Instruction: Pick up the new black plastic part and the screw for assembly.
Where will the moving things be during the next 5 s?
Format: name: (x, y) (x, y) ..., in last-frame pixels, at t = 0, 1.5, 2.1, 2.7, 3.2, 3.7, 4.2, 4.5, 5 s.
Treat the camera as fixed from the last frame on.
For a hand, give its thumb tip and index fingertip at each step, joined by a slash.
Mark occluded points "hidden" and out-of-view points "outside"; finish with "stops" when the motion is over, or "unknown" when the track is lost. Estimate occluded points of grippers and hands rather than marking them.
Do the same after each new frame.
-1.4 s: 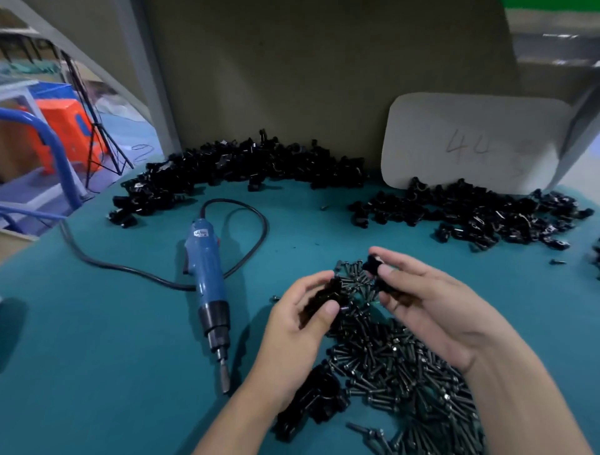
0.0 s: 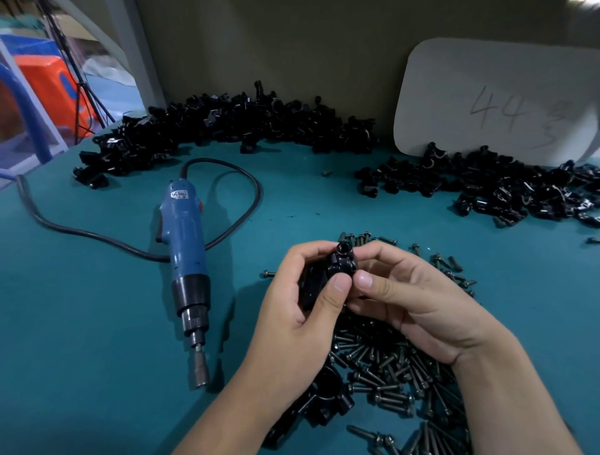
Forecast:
black plastic bracket body: (317, 280) (305, 277) (305, 277) (308, 279) (309, 280) (308, 280) (310, 280) (297, 273) (308, 261)
black plastic clamp cap: (342, 261) (325, 258) (327, 259) (330, 260) (332, 261) (330, 261) (332, 262) (314, 253) (317, 252)
metal screw: hidden (360, 273) (342, 257) (342, 262) (342, 258) (340, 258) (342, 260) (326, 249) (302, 233)
left hand: (348, 276)/(343, 250) (334, 268)/(328, 250) (335, 267)/(326, 250) (336, 272)/(325, 255) (339, 273)/(329, 254) (336, 274)/(328, 254) (338, 275)/(330, 256) (323, 264)/(313, 249) (296, 249)/(311, 247)
right hand: (356, 281)/(347, 261) (363, 272)/(360, 272) (348, 261)/(349, 251) (347, 260)/(345, 265) (344, 247)/(346, 259) (337, 241)/(350, 269) (341, 238)/(359, 272) (333, 264)/(342, 266) (342, 326)/(342, 308)

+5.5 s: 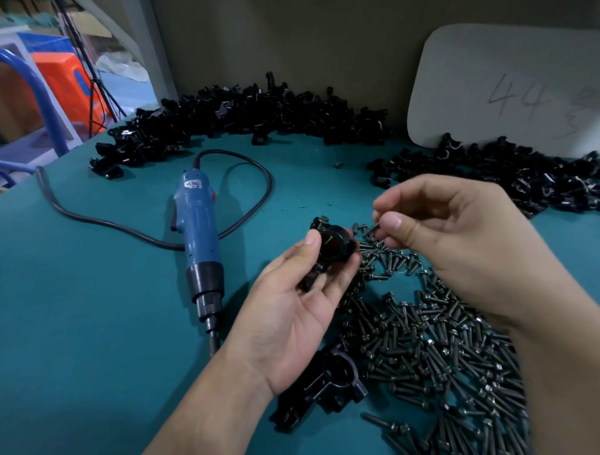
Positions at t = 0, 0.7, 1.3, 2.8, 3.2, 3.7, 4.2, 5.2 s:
black plastic bracket body: (328, 251) (339, 260) (339, 260) (339, 264) (340, 263) (341, 264) (343, 267) (328, 268)
black plastic clamp cap: (340, 242) (349, 250) (350, 253) (349, 259) (350, 259) (351, 260) (353, 262) (341, 252)
metal screw: (321, 220) (334, 229) (332, 232) (330, 237) (331, 236) (333, 238) (337, 240) hidden
metal screw: (372, 229) (363, 248) (364, 251) (357, 251) (359, 248) (357, 248) (356, 247) hidden
left hand: (318, 236)/(336, 238) (324, 243)/(339, 243) (338, 243)/(352, 244) (340, 245)/(357, 245) (337, 245)/(352, 251) (336, 247)/(353, 248) (345, 253)/(358, 249) (362, 262)/(361, 254)
right hand: (379, 221)/(375, 210) (355, 241)/(369, 244) (358, 239)/(372, 260) (352, 228)/(379, 276) (360, 216)/(374, 280) (359, 240)/(364, 256) (354, 242)/(376, 269) (337, 234)/(351, 250)

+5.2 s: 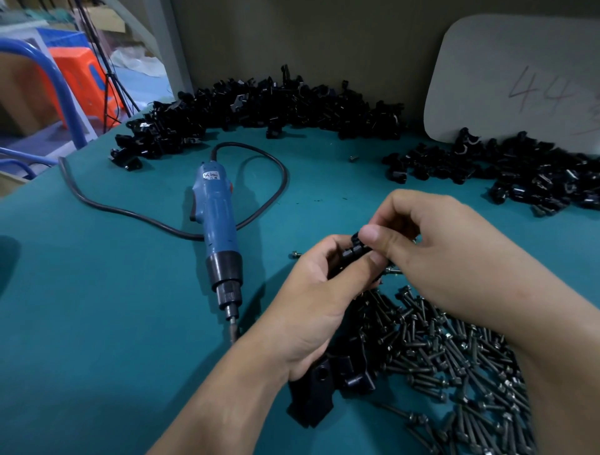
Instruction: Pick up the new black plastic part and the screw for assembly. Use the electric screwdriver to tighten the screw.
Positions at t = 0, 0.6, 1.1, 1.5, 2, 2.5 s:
black plastic bracket body: (347, 259) (340, 257) (339, 247) (339, 242) (270, 184) (110, 209)
black plastic clamp cap: (360, 244) (353, 238) (348, 233) (348, 229) (282, 175) (119, 196)
left hand: (383, 253)/(380, 247) (380, 255)/(364, 247) (367, 248)/(361, 238) (365, 243)/(360, 233) (289, 178)/(282, 179) (132, 188)/(122, 196)
right hand: (358, 225)/(371, 241) (353, 204)/(379, 250) (361, 216)/(395, 260) (362, 214)/(401, 265) (355, 185)/(361, 227) (195, 236)/(230, 209)

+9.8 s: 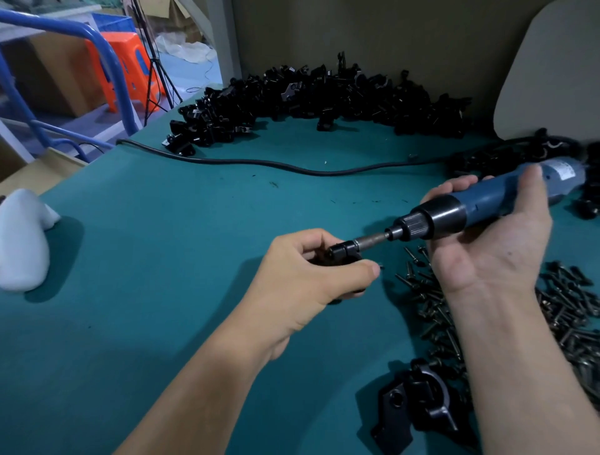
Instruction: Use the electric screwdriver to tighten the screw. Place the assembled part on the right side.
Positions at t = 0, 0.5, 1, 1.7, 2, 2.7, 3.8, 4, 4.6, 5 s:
blue electric screwdriver: (453, 203) (445, 199) (278, 221) (247, 223) (246, 230) stops
black plastic bracket body: (330, 257) (257, 220) (174, 199) (202, 200) (377, 305) hidden hidden hidden hidden hidden
black plastic clamp cap: (344, 251) (266, 212) (193, 199) (214, 200) (393, 305) hidden hidden hidden hidden hidden
left hand: (381, 271)/(354, 271) (286, 201)/(277, 204) (188, 165)/(182, 180) (175, 142)/(225, 177) (312, 114)/(317, 176) unknown

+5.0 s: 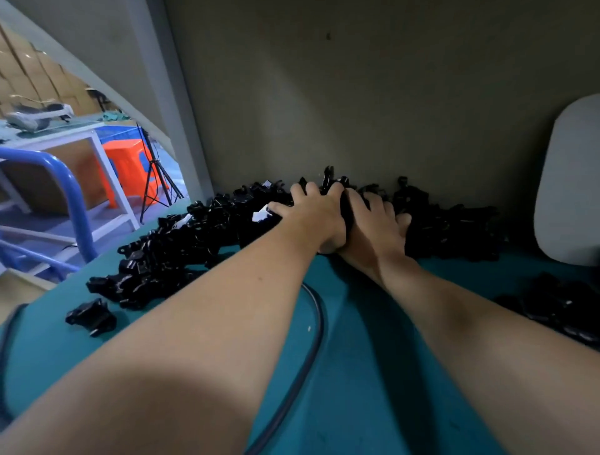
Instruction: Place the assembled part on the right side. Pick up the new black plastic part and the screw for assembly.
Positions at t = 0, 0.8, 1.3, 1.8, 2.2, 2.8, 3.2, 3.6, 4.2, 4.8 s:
black plastic bracket body: hidden (362, 237) (493, 356) hidden hidden outside outside hidden hidden hidden

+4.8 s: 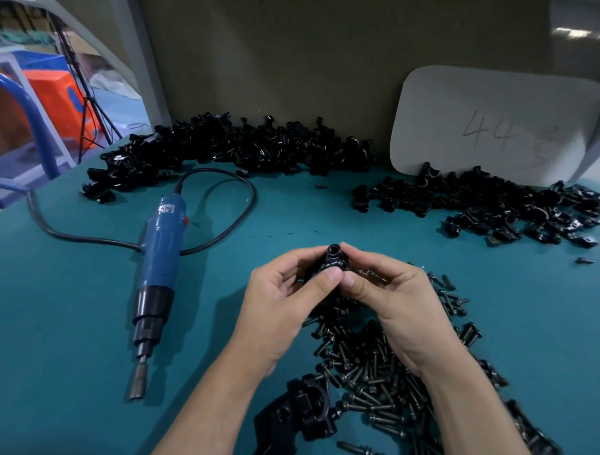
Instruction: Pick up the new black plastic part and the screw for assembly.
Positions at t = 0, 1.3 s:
black plastic bracket body: (321, 277) (300, 264)
black plastic clamp cap: (336, 260) (314, 252)
left hand: (335, 272)/(337, 248) (312, 260)/(310, 245)
right hand: (343, 278)/(341, 243) (326, 352)/(323, 331)

